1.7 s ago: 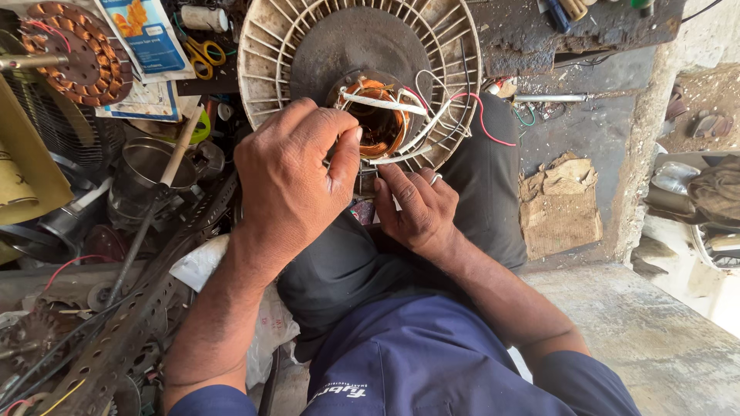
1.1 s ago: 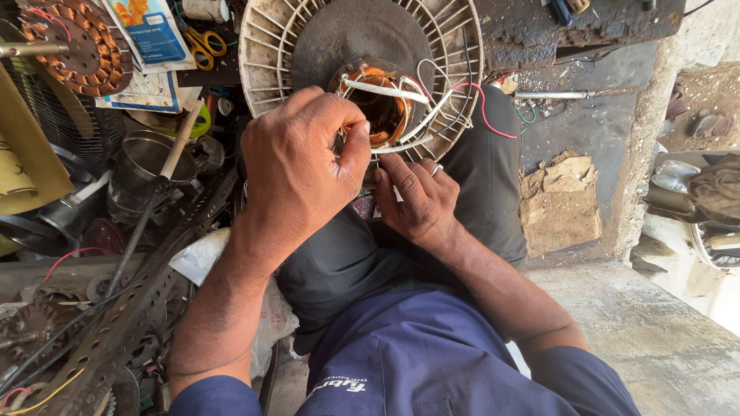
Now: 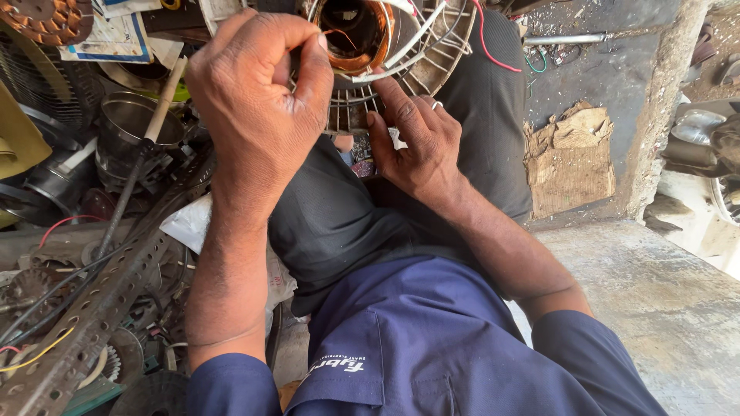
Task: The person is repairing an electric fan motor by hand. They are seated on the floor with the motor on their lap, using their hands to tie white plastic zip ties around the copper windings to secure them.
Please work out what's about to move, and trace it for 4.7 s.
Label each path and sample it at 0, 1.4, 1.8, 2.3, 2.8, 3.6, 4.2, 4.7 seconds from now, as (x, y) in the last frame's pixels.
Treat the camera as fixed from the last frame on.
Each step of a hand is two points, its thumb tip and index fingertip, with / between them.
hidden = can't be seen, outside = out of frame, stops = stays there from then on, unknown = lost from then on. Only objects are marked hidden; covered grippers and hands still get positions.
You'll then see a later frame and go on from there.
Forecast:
copper-wound motor stator: (350, 29) (359, 54) (360, 54) (362, 55) (363, 52) (363, 35) (381, 38) (382, 28)
white tying string: (314, 16) (241, 103) (245, 102) (244, 101) (244, 101) (226, 121) (229, 126) (230, 130)
left hand: (311, 42)/(307, 43) (342, 105)/(335, 91) (348, 100)/(343, 90) (351, 94)/(343, 84) (349, 92)/(343, 84) (357, 81)/(348, 86) (357, 27)/(355, 44) (365, 40)/(356, 46)
right hand: (371, 114)/(380, 75) (368, 97)/(394, 8) (368, 98)/(391, 7) (375, 97)/(391, 7) (374, 97)/(390, 6) (376, 96)/outside (394, 83)/outside (373, 94)/(398, 69)

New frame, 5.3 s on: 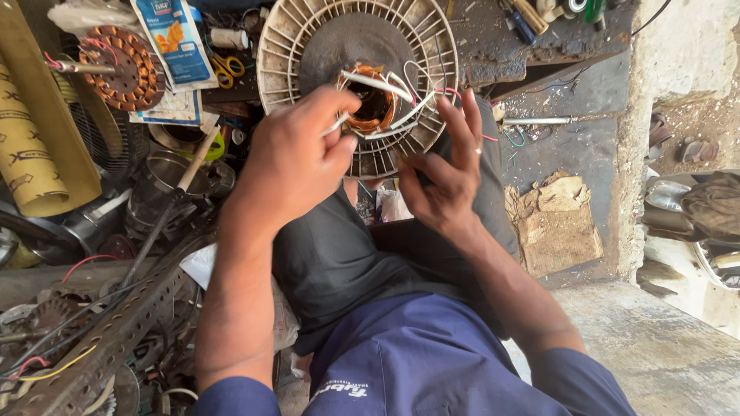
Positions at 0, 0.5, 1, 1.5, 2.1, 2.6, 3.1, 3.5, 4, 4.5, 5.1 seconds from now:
white tying string: (342, 120) (345, 132) (427, 160) (419, 154) (386, 135) (346, 124) (311, 118) (325, 138) (418, 137) (406, 151) (411, 154)
left hand: (347, 142)/(348, 111) (322, 153)/(324, 131) (325, 145)/(326, 130) (312, 129)/(313, 129) (312, 130)/(313, 125) (290, 98)/(289, 100) (183, 50)/(167, 62) (216, 182)/(208, 168) (255, 172)/(248, 166) (323, 163)/(318, 152) (368, 145)/(361, 144)
right hand: (405, 159)/(408, 156) (418, 190)/(428, 155) (497, 205)/(496, 193) (486, 187)/(484, 180) (424, 160)/(435, 141) (444, 148)/(447, 148) (448, 148)/(452, 151) (530, 171)/(534, 174) (688, 245)/(692, 247) (434, 203)/(438, 189) (429, 166)/(432, 161)

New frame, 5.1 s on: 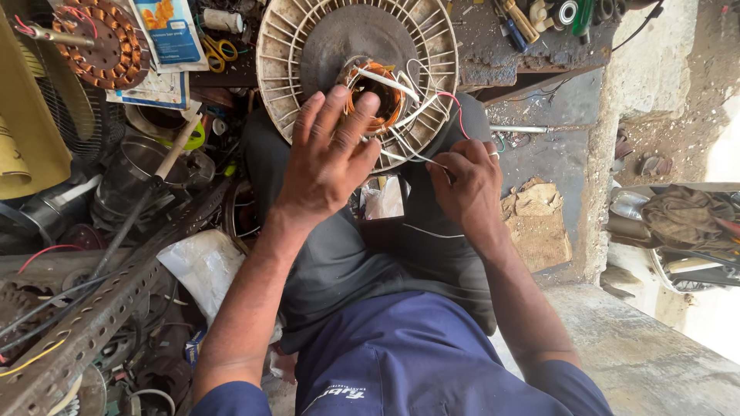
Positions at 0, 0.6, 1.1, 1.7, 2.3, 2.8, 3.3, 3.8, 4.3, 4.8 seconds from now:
white tying string: (414, 154) (419, 166) (430, 235) (485, 190) (492, 191) (355, 131) (351, 142) (341, 139) (406, 139) (451, 151)
left hand: (376, 141)/(369, 139) (387, 143)/(388, 128) (383, 145)/(389, 127) (388, 145)/(388, 129) (388, 142)/(387, 124) (344, 156)/(319, 136) (347, 168)/(327, 154) (316, 155)/(307, 158) (365, 140)/(366, 119) (356, 141)/(356, 124)
right hand: (432, 166)/(436, 161) (420, 130)/(419, 129) (430, 112)/(423, 113) (408, 128)/(406, 118) (404, 121)/(406, 119) (403, 119)/(413, 120) (402, 116)/(402, 144) (401, 120)/(418, 146) (429, 135)/(438, 147) (527, 176)/(530, 176)

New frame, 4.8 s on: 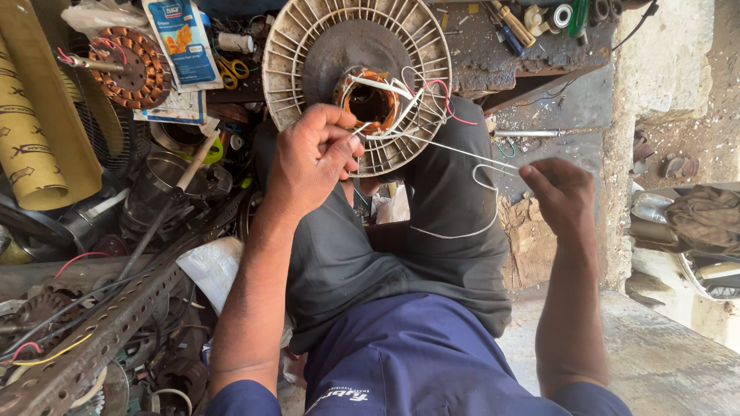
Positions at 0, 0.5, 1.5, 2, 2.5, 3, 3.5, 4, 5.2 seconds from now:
white tying string: (445, 147) (441, 157) (398, 153) (395, 162) (391, 154) (399, 156) (388, 156) (489, 184) (482, 184)
left hand: (351, 138)/(351, 123) (346, 147)/(349, 145) (345, 126)/(347, 117) (352, 135)/(362, 122) (360, 147)/(357, 137) (379, 139)/(368, 131) (382, 138)/(372, 127) (370, 142)/(370, 130) (378, 139)/(370, 120)
right hand: (525, 170)/(529, 170) (490, 180)/(501, 162) (418, 176)/(423, 176) (407, 182)/(420, 173) (408, 177)/(411, 165) (409, 178)/(415, 172) (406, 166)/(408, 159) (404, 125)/(403, 134) (389, 123)/(385, 136)

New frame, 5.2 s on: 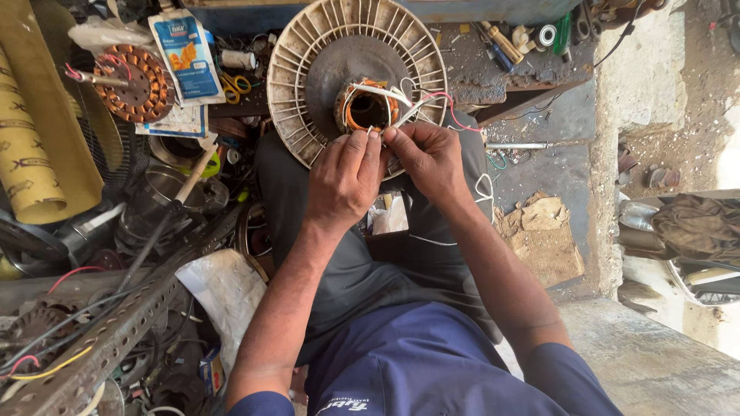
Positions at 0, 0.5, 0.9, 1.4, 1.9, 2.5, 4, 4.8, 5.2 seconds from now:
white tying string: (483, 188) (487, 187) (485, 188) (485, 189) (406, 143) (397, 141) (472, 245) (484, 143) (387, 140)
left hand: (381, 146)/(374, 127) (384, 147)/(374, 130) (380, 147)/(375, 130) (376, 149)/(376, 130) (373, 149)/(376, 133) (376, 154)/(378, 143) (369, 138)/(379, 124) (381, 143)/(396, 118) (375, 148)/(368, 125)
right hand: (391, 131)/(387, 144) (410, 121)/(413, 131) (393, 134)/(397, 147) (399, 137)/(402, 134) (423, 152)/(436, 165) (396, 155)/(394, 140) (395, 158)/(385, 148) (382, 141)/(375, 123) (388, 151)/(374, 140)

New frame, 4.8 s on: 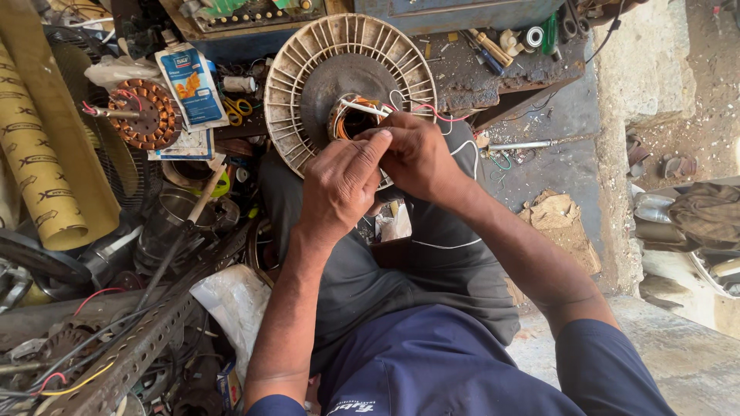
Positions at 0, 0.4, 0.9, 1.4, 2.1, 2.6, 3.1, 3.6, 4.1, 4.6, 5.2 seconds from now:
white tying string: (467, 148) (376, 152) (472, 239) (466, 247) (461, 152) (462, 151) (463, 151) (463, 151) (375, 145) (371, 145) (369, 147)
left hand: (370, 154)/(380, 131) (365, 159)/(356, 139) (364, 156)/(343, 129) (364, 154)/(344, 132) (360, 148)/(349, 123) (359, 151)/(353, 129) (365, 152)/(360, 127) (364, 150)/(360, 126) (360, 165)/(360, 154) (356, 170)/(362, 155) (374, 167)/(375, 155)
right hand: (373, 153)/(364, 136) (378, 162)/(365, 152) (378, 160)/(364, 155) (375, 161)/(366, 145) (381, 160)/(371, 145) (382, 163)/(372, 146) (380, 158)/(374, 145) (384, 160)/(374, 145) (393, 146)/(380, 133) (389, 154)/(379, 141) (382, 151)/(376, 142)

